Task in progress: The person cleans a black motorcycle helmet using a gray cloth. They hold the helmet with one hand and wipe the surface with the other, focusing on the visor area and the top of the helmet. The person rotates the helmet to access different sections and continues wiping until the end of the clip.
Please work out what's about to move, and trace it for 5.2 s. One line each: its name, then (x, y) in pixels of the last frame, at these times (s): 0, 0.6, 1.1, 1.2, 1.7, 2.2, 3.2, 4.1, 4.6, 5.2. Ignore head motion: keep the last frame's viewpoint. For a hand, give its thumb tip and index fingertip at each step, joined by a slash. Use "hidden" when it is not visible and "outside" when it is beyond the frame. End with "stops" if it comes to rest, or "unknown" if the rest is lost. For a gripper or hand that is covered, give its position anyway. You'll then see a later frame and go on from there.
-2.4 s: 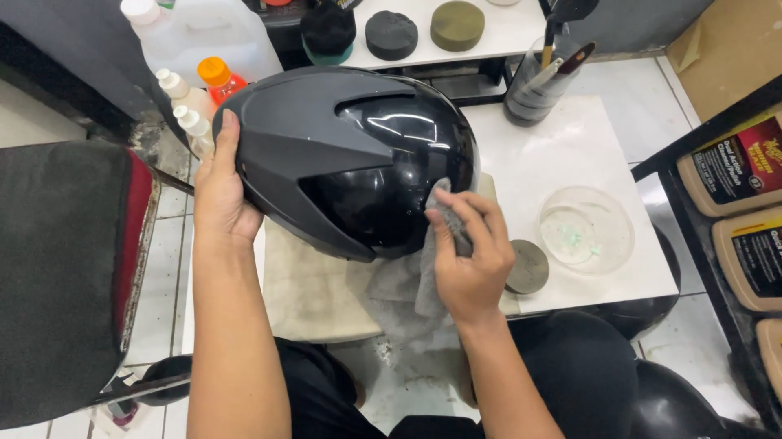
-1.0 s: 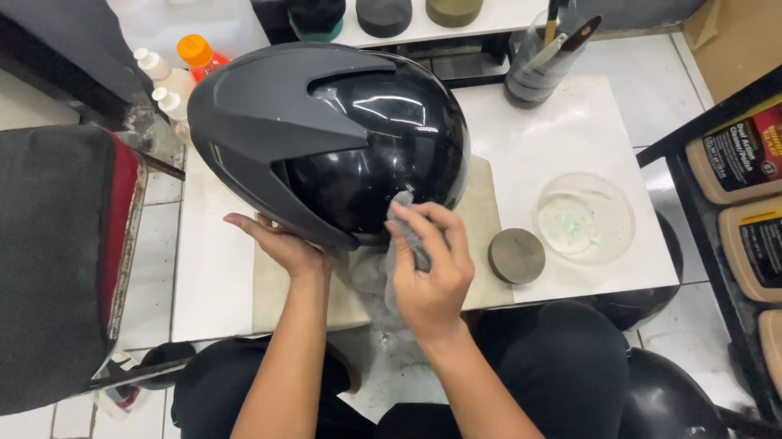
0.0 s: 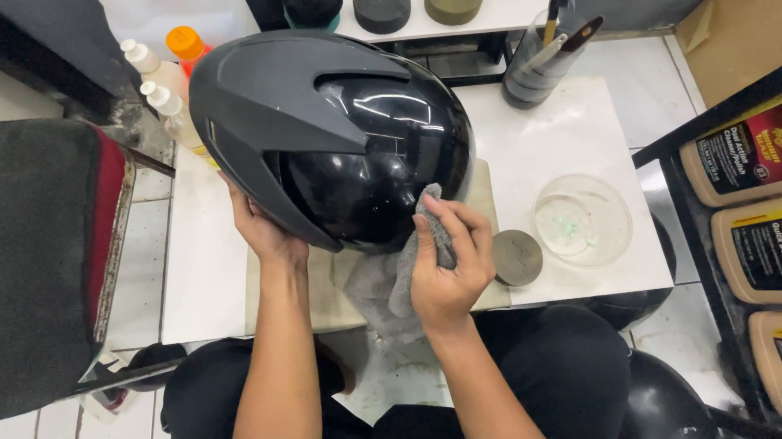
black motorcycle helmet: (332, 140) (349, 145) (353, 147) (355, 146) (356, 143) (366, 141) (354, 149) (340, 143) (340, 140) (347, 143)
gray microfiber cloth: (397, 274) (387, 283) (383, 295) (378, 302) (375, 294) (378, 299) (373, 303) (346, 301) (336, 298) (339, 304)
left hand: (213, 162)/(254, 151) (227, 157)/(258, 150) (226, 159)/(251, 152) (227, 159)/(252, 153) (237, 157)/(254, 154) (242, 143)/(252, 143) (279, 115)/(251, 69) (274, 127)/(257, 82) (265, 128)/(258, 81) (278, 137)/(224, 99)
right hand: (419, 211)/(431, 198) (395, 220)/(396, 208) (381, 204)/(375, 190) (384, 231)/(376, 221) (380, 234)/(372, 225) (382, 228)/(371, 219) (386, 233)/(378, 222) (369, 245)/(349, 233) (386, 239)/(334, 217) (369, 221)/(340, 209)

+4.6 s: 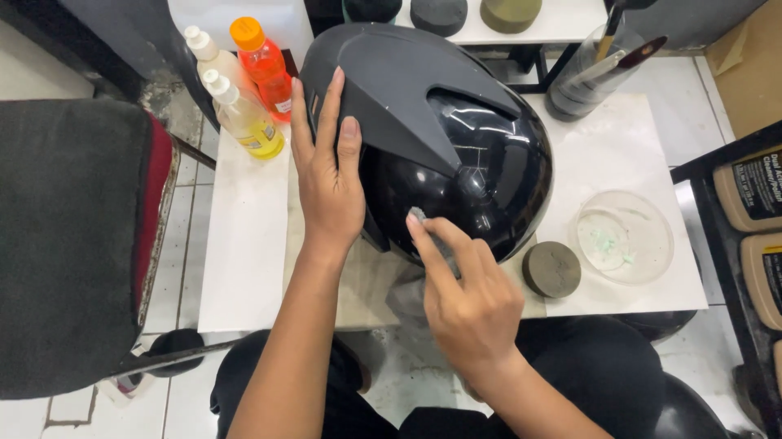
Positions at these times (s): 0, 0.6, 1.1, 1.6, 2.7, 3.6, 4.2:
black motorcycle helmet: (426, 140) (427, 144) (426, 144) (425, 145) (428, 160) stops
gray microfiber cloth: (409, 296) (411, 302) (393, 301) (382, 299) (429, 316) (356, 331) (339, 278)
left hand: (347, 123)/(339, 76) (352, 133)/(292, 91) (355, 136)/(294, 92) (351, 135)/(291, 91) (379, 215)/(352, 176) (338, 282)/(317, 267) (280, 235)/(264, 207)
right hand: (460, 241)/(412, 215) (443, 222)/(419, 208) (430, 228)/(382, 200) (418, 243)/(373, 212) (449, 276)/(443, 264) (397, 325)/(393, 289) (414, 259)/(422, 197)

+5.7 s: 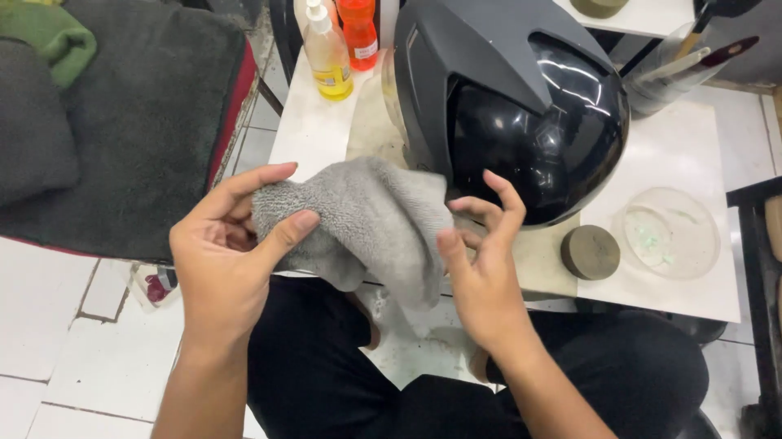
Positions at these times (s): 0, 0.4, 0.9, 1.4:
gray microfiber cloth: (364, 226) (336, 244) (384, 196) (327, 211)
left hand: (316, 215)/(289, 168) (308, 195)/(291, 155) (307, 171)/(295, 174) (287, 129)/(303, 147)
right hand: (446, 231)/(486, 180) (373, 253)/(370, 229) (440, 151)/(432, 165) (357, 159)/(355, 132)

